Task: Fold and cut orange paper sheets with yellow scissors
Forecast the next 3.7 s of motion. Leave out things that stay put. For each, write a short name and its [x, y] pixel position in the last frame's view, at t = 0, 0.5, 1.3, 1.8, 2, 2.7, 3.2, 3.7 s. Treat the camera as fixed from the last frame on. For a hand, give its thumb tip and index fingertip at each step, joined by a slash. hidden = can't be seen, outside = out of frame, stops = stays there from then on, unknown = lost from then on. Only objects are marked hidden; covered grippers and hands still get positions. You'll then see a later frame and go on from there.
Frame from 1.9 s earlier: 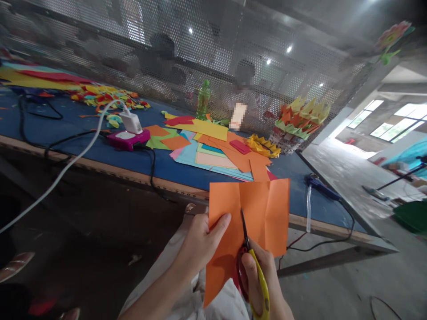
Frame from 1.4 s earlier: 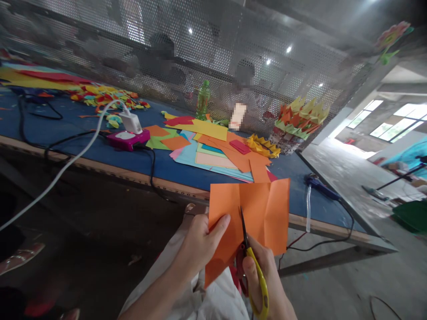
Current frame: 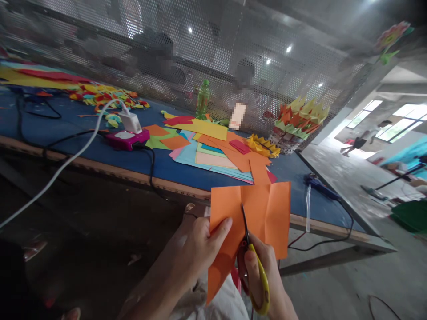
yellow and red handled scissors: [250, 249] [251, 246] [250, 245] [247, 252] [247, 250] [245, 240] [245, 239] [245, 236]
left hand: [234, 220]/[233, 230] [236, 222]/[237, 228] [237, 227]/[238, 222] [231, 205]/[230, 204] [231, 206]/[231, 204] [231, 205]/[231, 201] [232, 205]/[233, 203] [231, 205]/[232, 200]
right hand: [244, 253]/[237, 258] [246, 251]/[238, 254] [243, 246]/[244, 259] [239, 258]/[241, 264] [242, 261]/[242, 263] [241, 241]/[242, 254] [241, 239]/[241, 255] [240, 236]/[239, 250]

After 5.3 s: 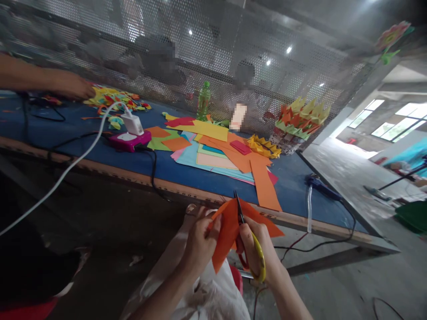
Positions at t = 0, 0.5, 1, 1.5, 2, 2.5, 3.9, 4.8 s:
yellow and red handled scissors: [246, 231] [245, 229] [264, 242] [254, 164] [259, 173] [272, 210] [246, 245] [249, 263]
creased orange paper sheet: [235, 224] [234, 229] [231, 239] [209, 245] [204, 247] [213, 256] [206, 204] hidden
wide orange paper strip: hidden hidden hidden [235, 170] [241, 177] [252, 190] stops
left hand: [223, 220]/[217, 234] [230, 221]/[222, 239] [216, 209]/[214, 226] [197, 219]/[202, 223] [186, 222]/[194, 227] [197, 222]/[200, 233] [228, 233]/[230, 225] unknown
right hand: [239, 222]/[243, 243] [237, 229]/[243, 244] [242, 252]/[255, 256] [241, 161]/[249, 168] [246, 169]/[254, 179] [253, 206]/[254, 212] [234, 230]/[231, 243] [246, 266]/[233, 257]

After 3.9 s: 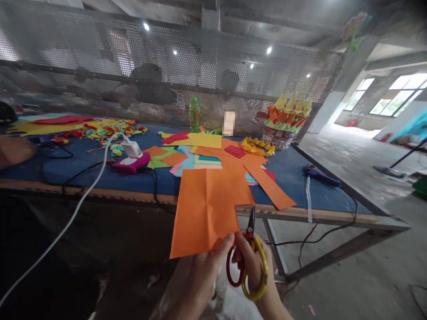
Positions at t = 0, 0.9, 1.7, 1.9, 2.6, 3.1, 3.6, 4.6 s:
yellow and red handled scissors: [250, 244] [255, 260] [250, 261] [250, 262] [251, 261] [251, 260] [251, 259] [252, 254]
creased orange paper sheet: [207, 211] hidden [212, 203] [212, 204] [212, 204] [213, 205] [215, 207] [217, 210]
right hand: [236, 231]/[236, 244] [251, 263]/[240, 257] [240, 265]/[237, 262] [239, 265]/[237, 263] [242, 259]/[239, 272] [241, 259]/[240, 274] [242, 260]/[241, 268] [243, 254]/[244, 265]

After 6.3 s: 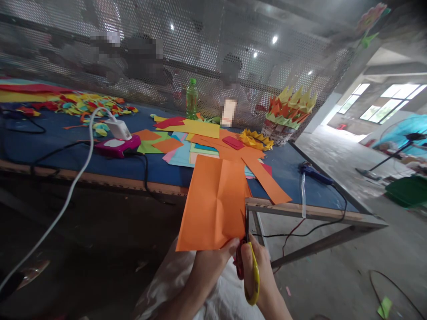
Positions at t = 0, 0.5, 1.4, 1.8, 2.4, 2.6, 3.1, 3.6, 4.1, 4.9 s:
yellow and red handled scissors: [248, 244] [248, 244] [259, 245] [266, 246] [269, 245] [270, 240] [271, 236] [274, 229] [272, 226] [282, 240]
creased orange paper sheet: [215, 203] [216, 202] [218, 206] [221, 213] [223, 222] [226, 213] [229, 208] [230, 205] [231, 201] [211, 199]
left hand: [234, 235]/[233, 239] [234, 236]/[233, 232] [236, 245]/[234, 233] [195, 218]/[203, 214] [207, 219]/[211, 213] [218, 236]/[220, 226] [224, 242]/[223, 241] [200, 217]/[216, 221] [213, 230]/[212, 236] [187, 215]/[185, 205]
right hand: [241, 241]/[240, 254] [240, 240]/[242, 258] [242, 237]/[245, 241] [249, 238]/[253, 247] [254, 239]/[254, 246] [256, 232]/[255, 237] [257, 226]/[257, 232] [259, 223]/[260, 228] [259, 219]/[260, 223] [265, 231]/[266, 230]

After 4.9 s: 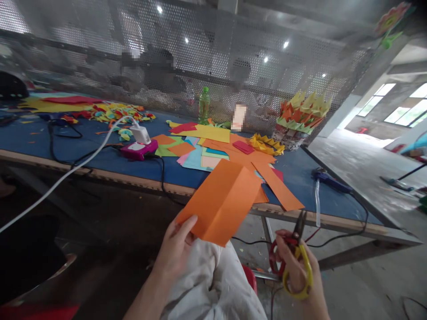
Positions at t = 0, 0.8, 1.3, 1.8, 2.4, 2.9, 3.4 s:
yellow and red handled scissors: [294, 247] [292, 252] [290, 255] [300, 270] [271, 263] [271, 269] [270, 268]
creased orange paper sheet: [222, 201] [241, 246] [241, 250] [249, 263] [256, 273] [255, 276] [254, 278]
left hand: [199, 215]/[197, 206] [218, 222]/[216, 227] [220, 219]/[221, 224] [227, 230]/[227, 237] [252, 245]/[249, 263] [250, 248]/[254, 263] [254, 247]/[261, 262]
right hand: [276, 237]/[277, 236] [274, 247]/[278, 242] [272, 254]/[277, 245] [294, 275]/[281, 262] [256, 284]/[264, 266] [256, 286]/[265, 268] [256, 284]/[269, 273]

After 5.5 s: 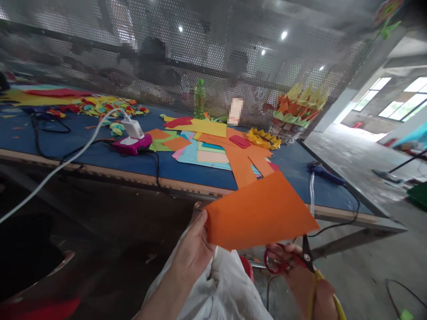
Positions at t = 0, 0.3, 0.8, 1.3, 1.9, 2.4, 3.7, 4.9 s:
yellow and red handled scissors: [304, 260] [263, 241] [268, 237] [276, 241] [275, 241] [269, 247] [250, 266] [252, 264]
creased orange paper sheet: [259, 213] [239, 195] [236, 199] [235, 206] [233, 208] [225, 197] [233, 196] [235, 197]
left hand: [206, 213]/[210, 204] [200, 212]/[206, 201] [197, 217]/[203, 212] [235, 236]/[233, 221] [236, 240]/[233, 230] [236, 232]/[231, 231] [247, 236]/[240, 229] [249, 238]/[242, 230]
right hand: [314, 267]/[286, 251] [252, 239]/[252, 227] [251, 232]/[251, 228] [256, 235]/[260, 224] [251, 240]/[259, 226] [264, 251]/[252, 242] [239, 272]/[236, 272] [246, 265]/[243, 281]

